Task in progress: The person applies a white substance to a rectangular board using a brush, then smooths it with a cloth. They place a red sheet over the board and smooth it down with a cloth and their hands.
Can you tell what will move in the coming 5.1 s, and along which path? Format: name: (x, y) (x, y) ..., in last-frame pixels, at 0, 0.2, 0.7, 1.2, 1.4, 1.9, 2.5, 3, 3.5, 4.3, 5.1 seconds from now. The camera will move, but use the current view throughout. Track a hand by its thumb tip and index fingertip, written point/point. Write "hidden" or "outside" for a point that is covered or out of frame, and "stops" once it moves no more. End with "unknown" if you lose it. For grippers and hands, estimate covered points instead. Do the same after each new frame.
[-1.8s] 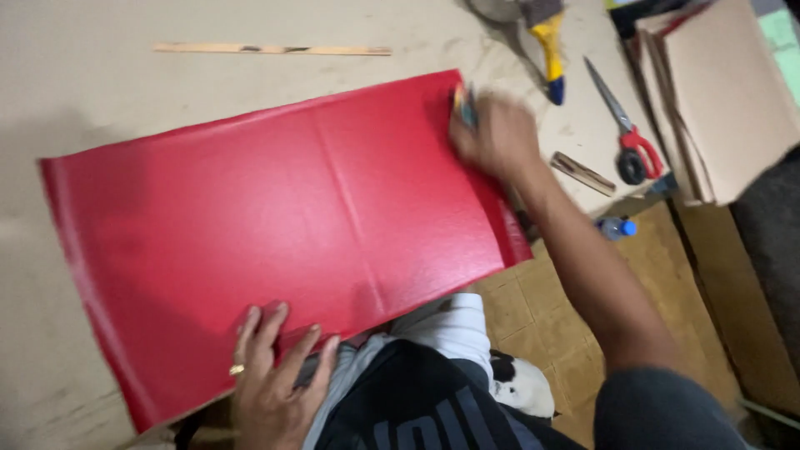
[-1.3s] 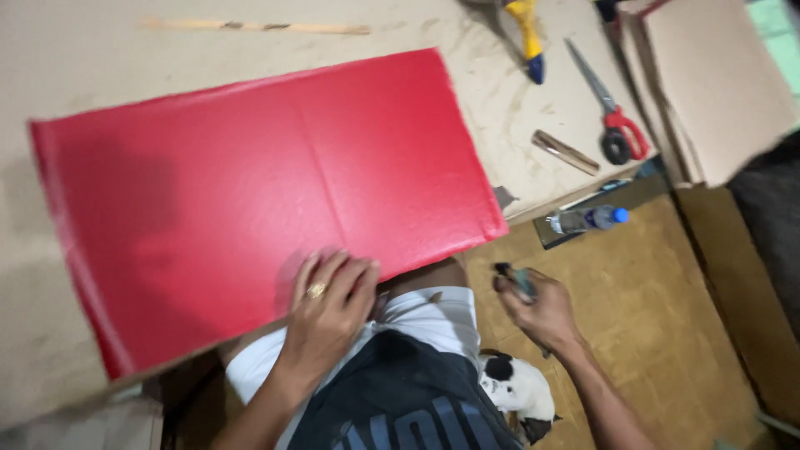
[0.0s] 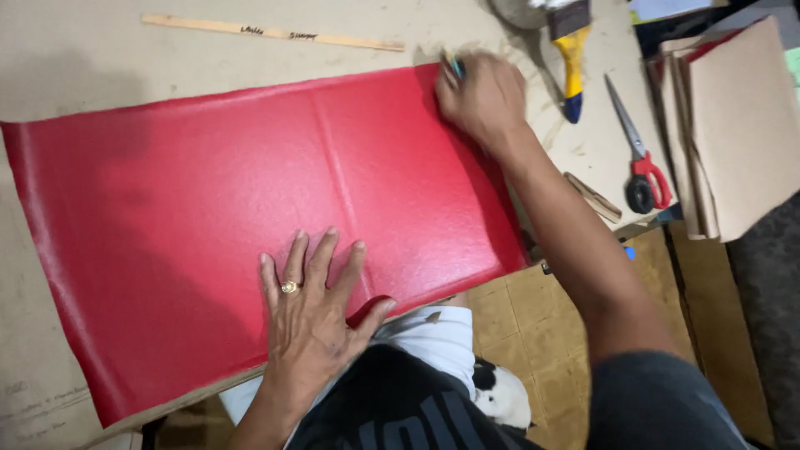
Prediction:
multicolored cloth bundle: (452, 71) (457, 97) (414, 67) (262, 109) (264, 118) (308, 243) (649, 145) (624, 128) stops
short brown wooden smoothing tool: (594, 198) (594, 198) (594, 198) (594, 198) (594, 198) (594, 198) (594, 198) (594, 198) (579, 196) (341, 122) (470, 60)
left hand: (388, 306)/(361, 248) (388, 306)/(355, 245) (374, 307)/(340, 243) (301, 343)/(209, 271) (288, 345)/(196, 277) (269, 348)/(202, 271) (269, 351)/(210, 291) (341, 320)/(309, 270) (376, 317)/(366, 282) (380, 318)/(340, 257) (378, 311)/(322, 252)
right hand: (448, 81)/(463, 91) (446, 111)/(460, 121) (411, 79)/(428, 93) (268, 135)/(290, 133) (274, 153)/(299, 145) (305, 251)/(316, 234) (618, 147)/(638, 135) (647, 122)/(677, 102) (575, 207)/(574, 180) (345, 126)/(336, 136) (481, 70)/(468, 61)

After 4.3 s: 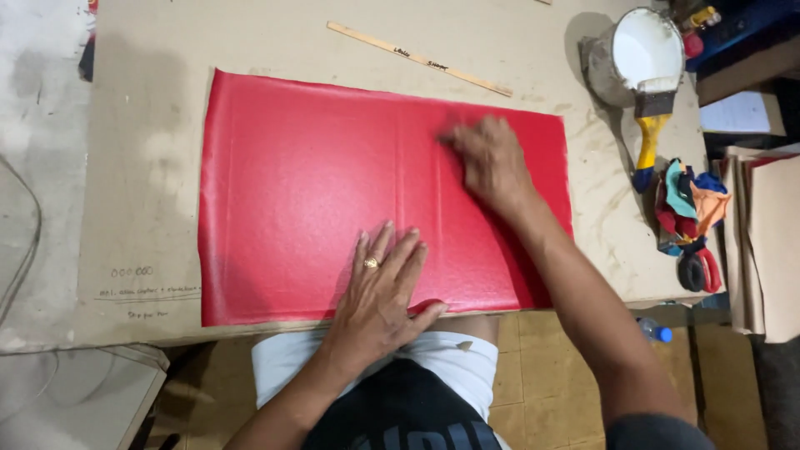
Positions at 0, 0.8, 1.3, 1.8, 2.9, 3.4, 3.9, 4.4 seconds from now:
short brown wooden smoothing tool: (452, 138) (560, 118) (535, 116) (531, 185) (515, 275) (550, 211) (491, 286) (450, 282)
left hand: (443, 312)/(423, 247) (445, 303)/(415, 237) (449, 306)/(414, 231) (445, 304)/(423, 237) (451, 309)/(437, 243) (447, 307)/(435, 241) (442, 307)/(431, 239) (440, 308)/(426, 234)
right hand: (458, 140)/(445, 147) (569, 128)/(560, 118) (544, 139)/(529, 119) (548, 206)/(523, 183) (529, 280)/(522, 257) (566, 234)/(535, 225) (492, 292)/(486, 270) (468, 283)/(453, 263)

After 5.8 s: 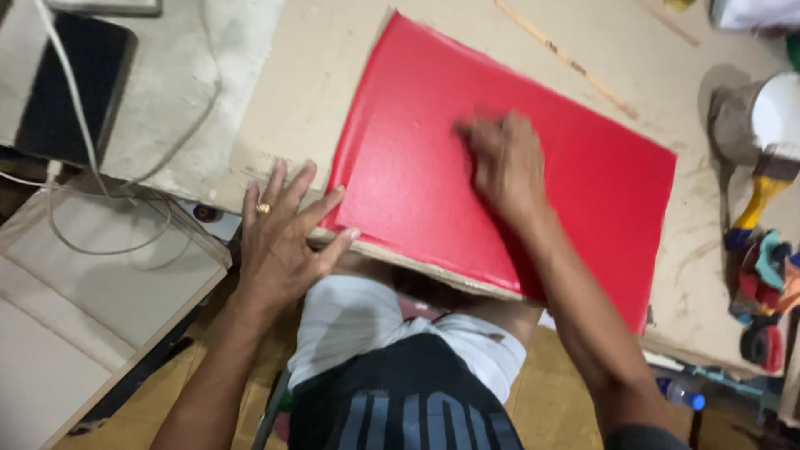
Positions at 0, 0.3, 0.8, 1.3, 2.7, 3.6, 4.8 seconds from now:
short brown wooden smoothing tool: (465, 129) (466, 158) (413, 155) (407, 67) (440, 23) (515, 75) (470, 48)
left hand: (350, 238)/(342, 191) (341, 234)/(335, 195) (339, 231)/(337, 202) (342, 226)/(334, 200) (336, 226)/(332, 200) (338, 231)/(331, 200) (338, 207)/(333, 187)
right hand: (477, 147)/(464, 139) (484, 179)/(462, 165) (424, 184)/(415, 188) (411, 103)/(413, 107) (461, 60)/(438, 55) (524, 99)/(508, 96) (484, 65)/(470, 61)

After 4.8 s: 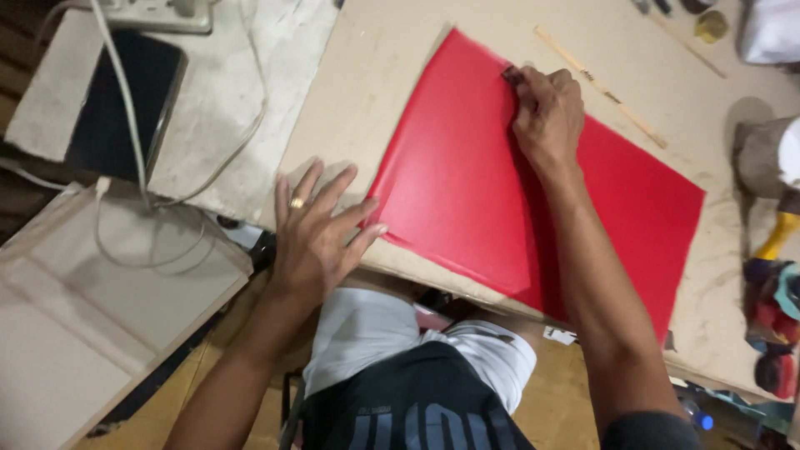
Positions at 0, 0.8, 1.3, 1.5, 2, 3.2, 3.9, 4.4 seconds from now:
short brown wooden smoothing tool: (514, 76) (411, 194) (494, 123) (482, 202) (518, 124) (477, 143) (454, 167) (429, 183)
left hand: (380, 229)/(376, 209) (364, 223)/(376, 196) (371, 224)/(380, 204) (383, 221)/(376, 204) (385, 231)/(375, 204) stops
right hand: (526, 94)/(512, 89) (417, 210)/(409, 207) (512, 129)/(499, 122) (503, 208)/(475, 202) (524, 145)/(513, 147) (485, 143)/(468, 134) (464, 169)/(450, 170) (446, 167)/(438, 176)

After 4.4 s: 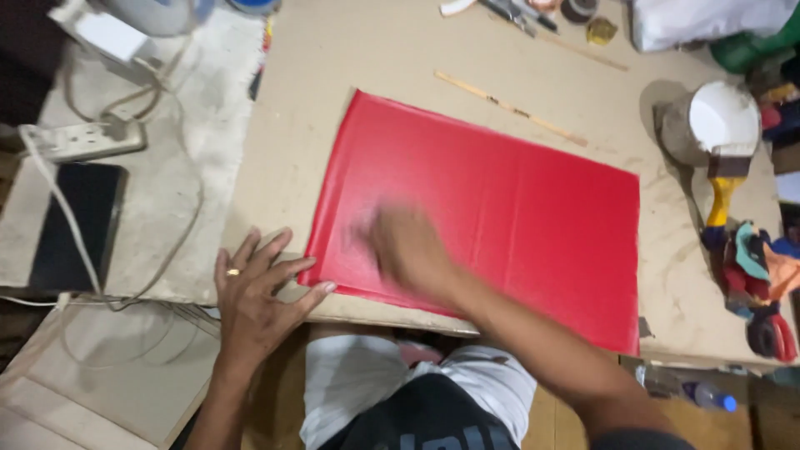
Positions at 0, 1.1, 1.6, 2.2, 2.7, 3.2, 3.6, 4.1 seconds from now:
short brown wooden smoothing tool: (365, 233) (429, 266) (474, 227) (496, 284) (470, 189) (650, 376) (549, 303) (519, 300)
left hand: (329, 292)/(314, 266) (307, 272)/(291, 282) (297, 267)/(281, 274) (469, 335)/(474, 320) (453, 338)/(453, 324) (487, 335)/(490, 335) (487, 342)/(495, 334) (476, 343)/(480, 303)
right hand: (375, 215)/(373, 224) (439, 278)/(426, 271) (490, 234)/(469, 227) (503, 290)/(489, 276) (471, 200)/(468, 202) (639, 382)/(631, 384) (557, 325)/(554, 295) (533, 306)/(522, 299)

